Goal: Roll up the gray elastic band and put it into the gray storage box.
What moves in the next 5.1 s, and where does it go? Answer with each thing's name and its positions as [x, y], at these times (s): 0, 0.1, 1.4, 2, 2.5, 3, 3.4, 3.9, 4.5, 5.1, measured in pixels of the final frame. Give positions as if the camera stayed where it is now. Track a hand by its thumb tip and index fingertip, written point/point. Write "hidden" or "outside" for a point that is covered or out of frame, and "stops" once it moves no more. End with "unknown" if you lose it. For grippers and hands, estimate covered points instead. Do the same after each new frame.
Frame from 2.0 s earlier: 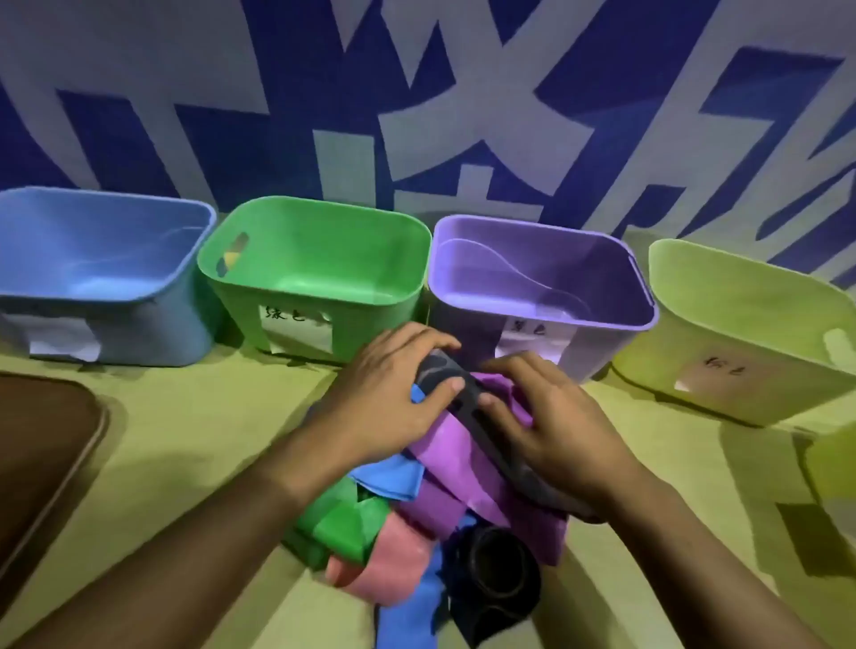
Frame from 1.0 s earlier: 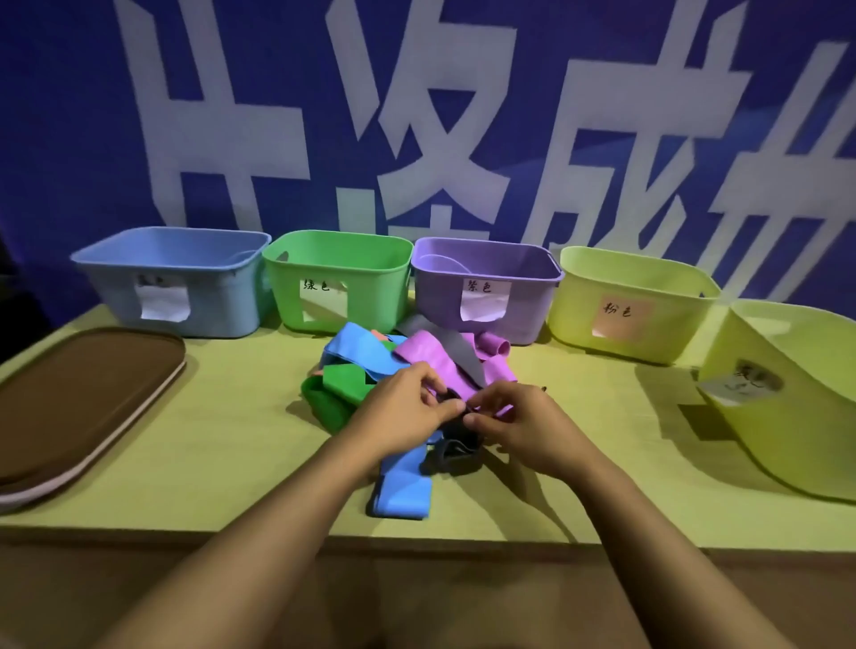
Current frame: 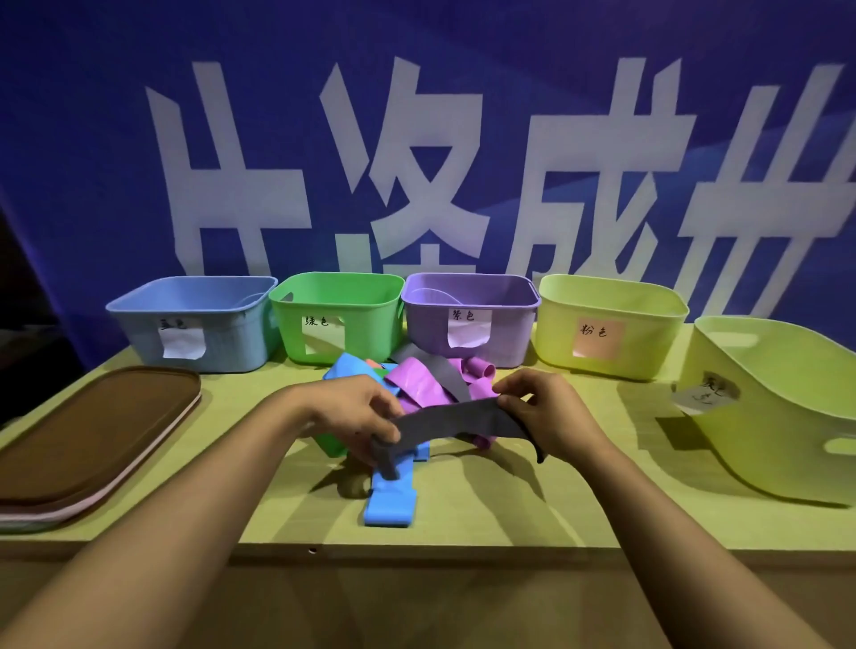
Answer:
dark gray elastic band: [455, 420] [448, 423] [463, 322] [466, 388] [471, 400] [470, 415] [467, 425] stops
left hand: [393, 438]/[402, 434] [380, 438]/[394, 434] [457, 218]/[461, 205] [465, 289]/[468, 278] [480, 308]/[475, 299] [474, 324]/[473, 308] [454, 336]/[457, 330] [450, 341]/[449, 325] stops
right hand: [499, 397]/[495, 393] [505, 400]/[498, 398] [464, 364]/[462, 357] [452, 466]/[493, 469] [494, 350]/[500, 368] [481, 308]/[471, 319] [467, 334]/[463, 331] [465, 332]/[458, 336] [467, 338]/[464, 332] [472, 334]/[459, 345]

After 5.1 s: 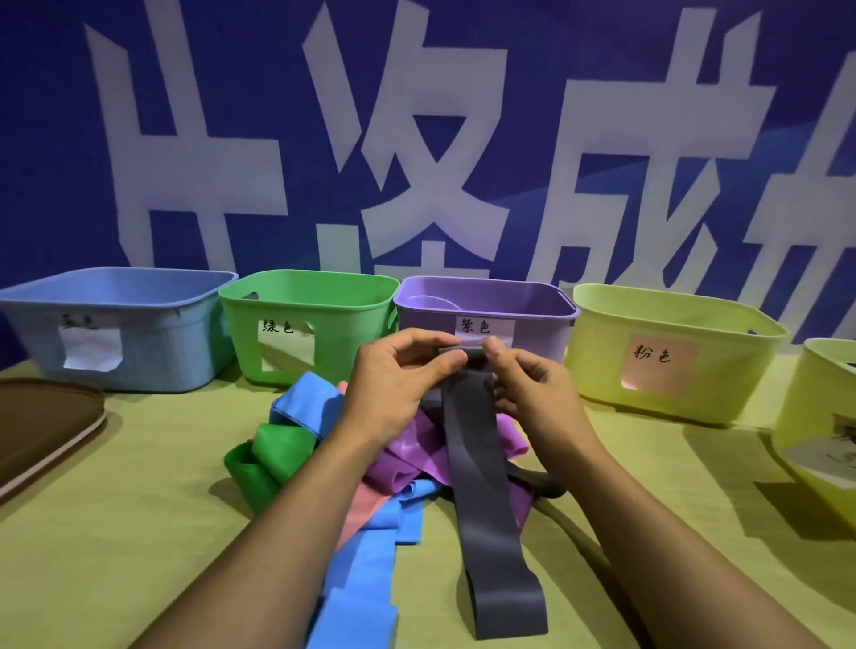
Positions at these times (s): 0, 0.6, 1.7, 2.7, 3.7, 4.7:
dark gray elastic band: [481, 492] [482, 491] [474, 465] [473, 449] [469, 423] [467, 397]
left hand: [459, 360]/[456, 343] [455, 341]/[456, 346] [467, 366]/[459, 349] [464, 368]/[464, 351] [455, 341]/[464, 359] [457, 327]/[466, 378]
right hand: [494, 346]/[472, 363] [475, 367]/[465, 351] [479, 362]/[470, 352] [488, 341]/[471, 372] [492, 343]/[471, 344] [478, 357]/[467, 344]

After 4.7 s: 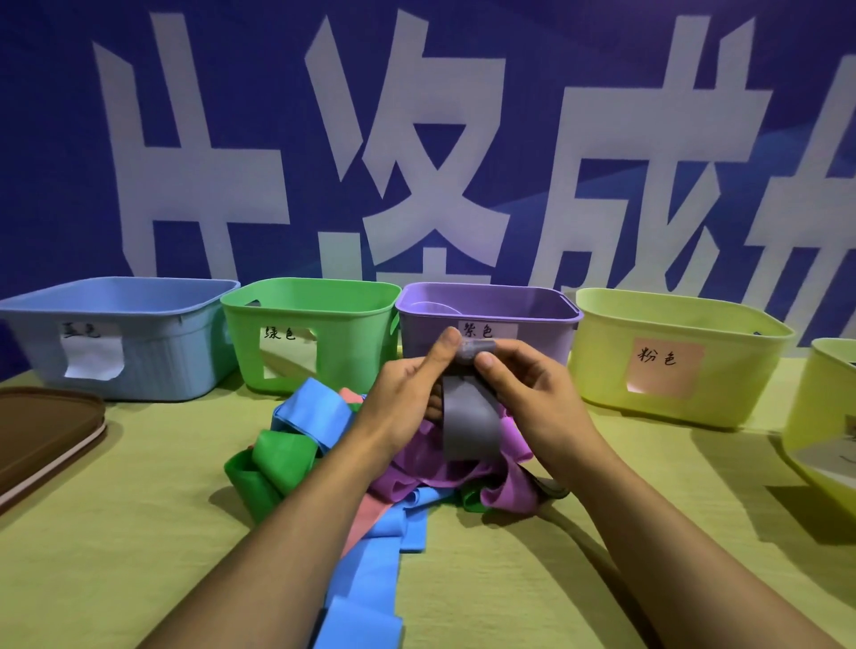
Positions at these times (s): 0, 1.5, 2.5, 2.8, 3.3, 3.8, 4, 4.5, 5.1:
dark gray elastic band: [471, 401] [474, 374] [473, 371] [468, 367] [472, 362] [477, 359] [482, 361] [551, 327] outside
left hand: [461, 330]/[470, 382] [469, 384]/[476, 364] [472, 385]/[473, 357] [481, 384]/[470, 351] [472, 377]/[459, 342] [462, 364]/[464, 325] [460, 364]/[457, 325] [508, 316]/[502, 308] [796, 309]/[784, 311]
right hand: [482, 360]/[471, 348] [487, 351]/[480, 357] [490, 343]/[473, 372] [483, 356]/[472, 373] [477, 367]/[472, 363] [493, 360]/[466, 357] [492, 367]/[470, 363] [547, 328]/[551, 314] outside

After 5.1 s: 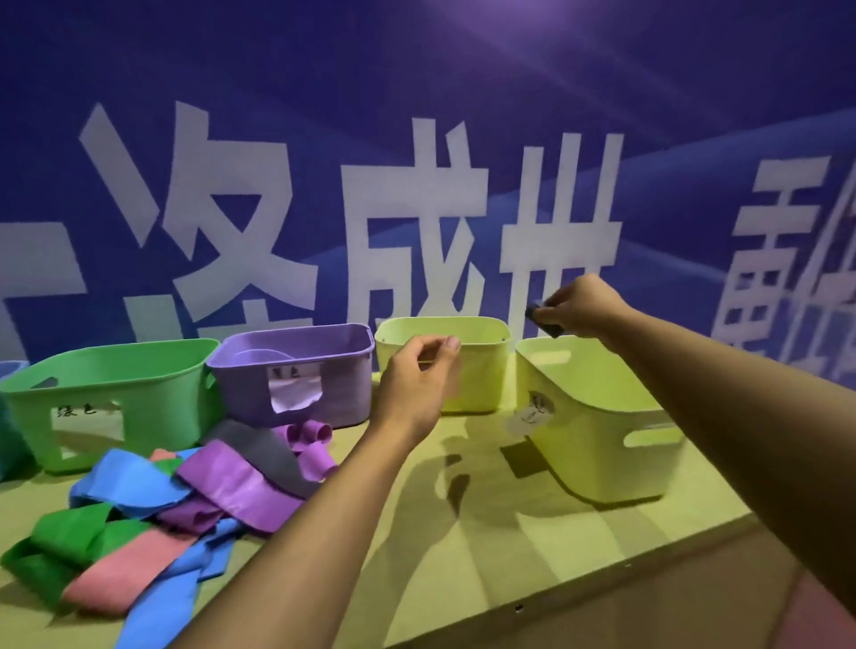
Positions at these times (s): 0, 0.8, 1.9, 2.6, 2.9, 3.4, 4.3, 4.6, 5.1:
dark gray elastic band: [267, 452] [267, 452] [283, 482] [231, 336] [253, 400] [237, 433] [252, 469] [254, 490] [265, 491]
left hand: [451, 336]/[452, 336] [419, 355]/[418, 355] [259, 451]/[265, 444] [221, 273]/[205, 253] [220, 235]/[231, 227] [211, 293]/[215, 274] [244, 369]/[245, 350] [259, 386]/[261, 370] [267, 399]/[268, 383]
right hand: [530, 309]/[545, 315] [515, 341]/[524, 342] [342, 474]/[348, 472] [255, 232]/[257, 211] [242, 220]/[254, 185] [244, 463]/[246, 458] [257, 488]/[286, 458] [288, 377]/[286, 374] [283, 378]/[276, 385]

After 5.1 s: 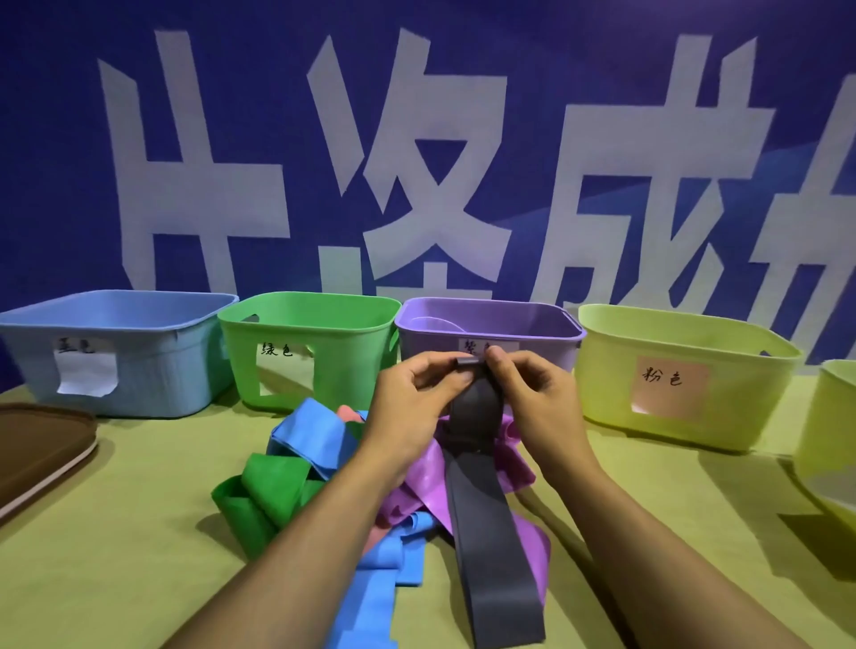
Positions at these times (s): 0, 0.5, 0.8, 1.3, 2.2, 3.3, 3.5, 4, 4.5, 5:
left hand: [465, 377]/[470, 357] [465, 358]/[468, 365] [464, 370]/[463, 357] [465, 378]/[465, 358] [469, 362]/[471, 381] [469, 390]/[466, 370] [470, 393]/[465, 371] [460, 368]/[467, 388] [466, 389]/[463, 375] [478, 394]/[464, 375]
right hand: [495, 355]/[480, 361] [481, 366]/[475, 358] [482, 369]/[476, 352] [500, 351]/[474, 380] [485, 369]/[472, 370] [493, 360]/[472, 381] [490, 368]/[472, 387] [481, 381]/[469, 377] [487, 363]/[481, 409] [481, 377]/[467, 393]

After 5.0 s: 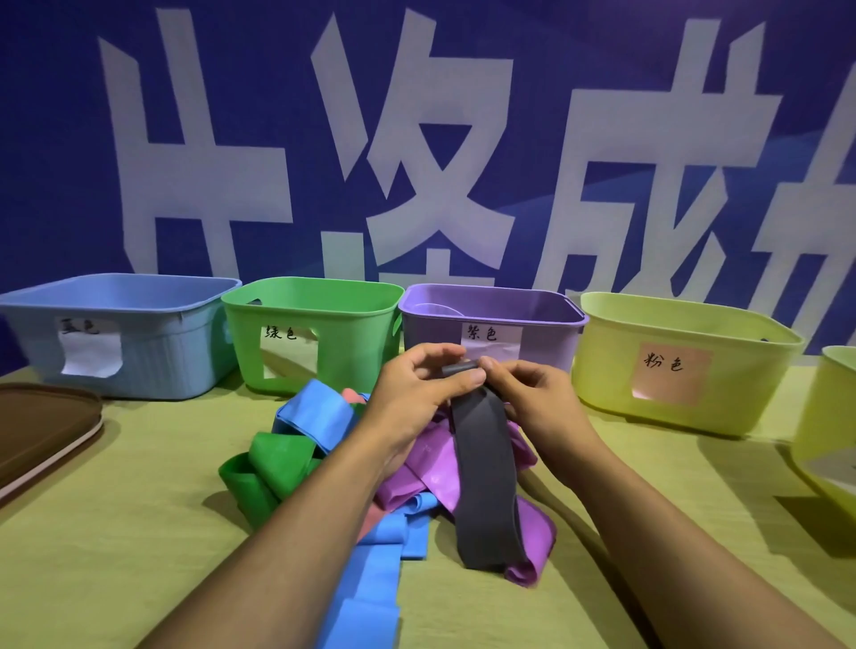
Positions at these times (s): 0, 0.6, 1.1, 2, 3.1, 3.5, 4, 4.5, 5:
dark gray elastic band: [486, 463] [471, 449] [480, 440] [473, 419] [476, 401] [463, 389] [477, 379] stops
left hand: [482, 375]/[468, 357] [471, 355]/[477, 372] [476, 378]/[477, 371] [459, 339]/[477, 379] [471, 348]/[478, 371] [462, 338]/[477, 378] [475, 368]/[488, 371] [481, 379]/[487, 377] [477, 379]/[484, 365]
right hand: [485, 359]/[471, 375] [485, 367]/[475, 354] [495, 347]/[485, 387] [478, 370]/[470, 358] [482, 361]/[476, 369] [474, 375]/[471, 351] [505, 335]/[486, 392] [491, 341]/[475, 389] [486, 348]/[470, 378]

